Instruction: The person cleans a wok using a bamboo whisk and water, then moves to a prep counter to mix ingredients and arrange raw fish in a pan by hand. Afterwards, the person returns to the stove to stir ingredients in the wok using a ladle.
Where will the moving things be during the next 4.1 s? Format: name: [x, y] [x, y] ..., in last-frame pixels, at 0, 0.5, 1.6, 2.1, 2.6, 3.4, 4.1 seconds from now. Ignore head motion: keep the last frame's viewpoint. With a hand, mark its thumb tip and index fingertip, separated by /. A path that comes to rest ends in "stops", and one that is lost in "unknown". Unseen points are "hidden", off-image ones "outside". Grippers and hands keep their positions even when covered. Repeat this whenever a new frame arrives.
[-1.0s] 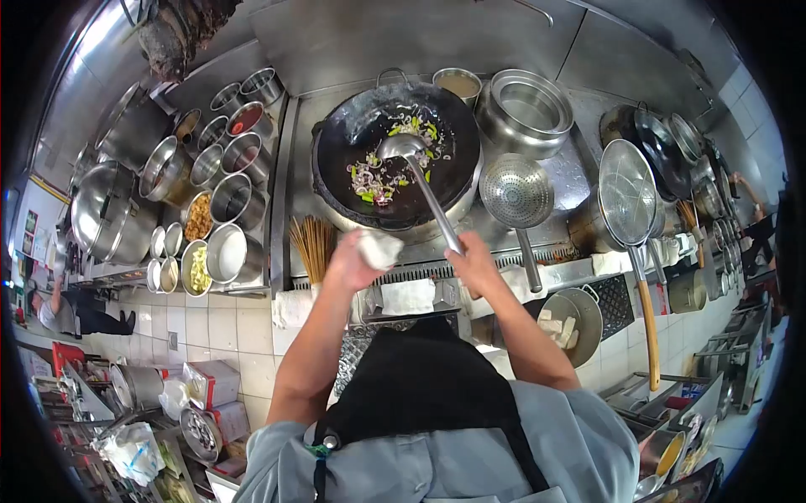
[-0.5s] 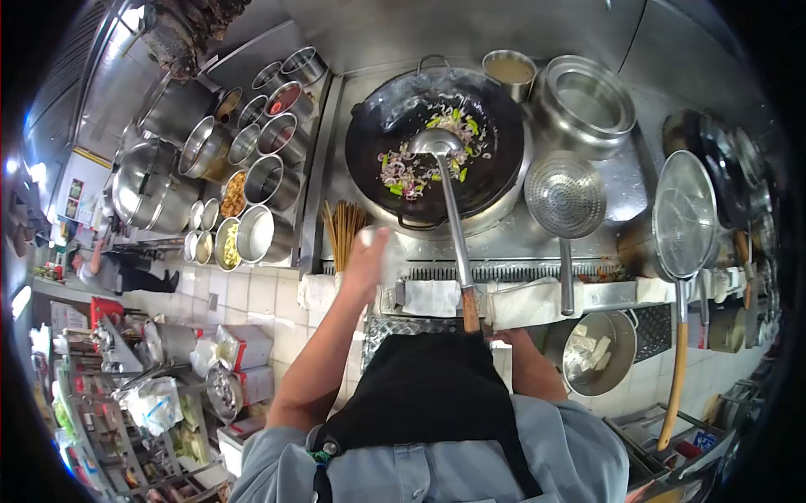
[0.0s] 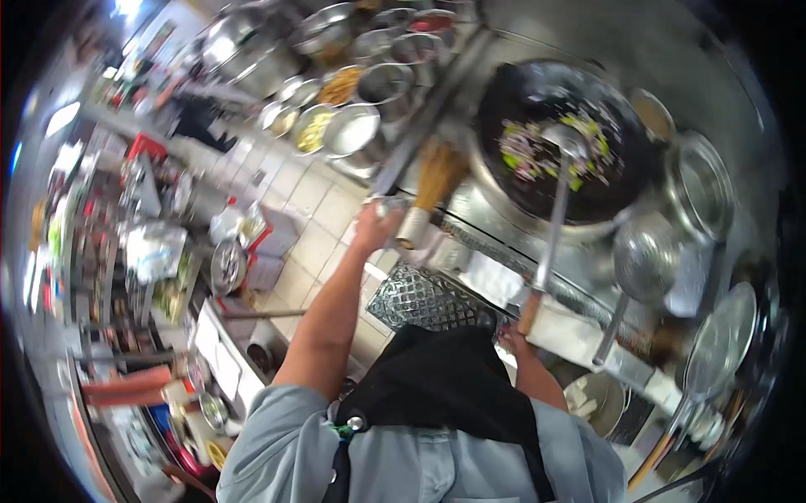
steel bowl of raw meat strips: hidden hidden [238, 496] outside outside outside [286, 295]
left hand: [399, 214]/[381, 197] [271, 301]/[262, 289] [250, 489]/[244, 497] outside outside [247, 502]/outside [281, 360]/[271, 348]
right hand: [510, 321]/[512, 321] [455, 306]/[460, 303] [366, 288]/[369, 282] [305, 338]/[300, 331] [341, 311]/[333, 306] [336, 334]/[328, 325] [540, 287]/[561, 273]

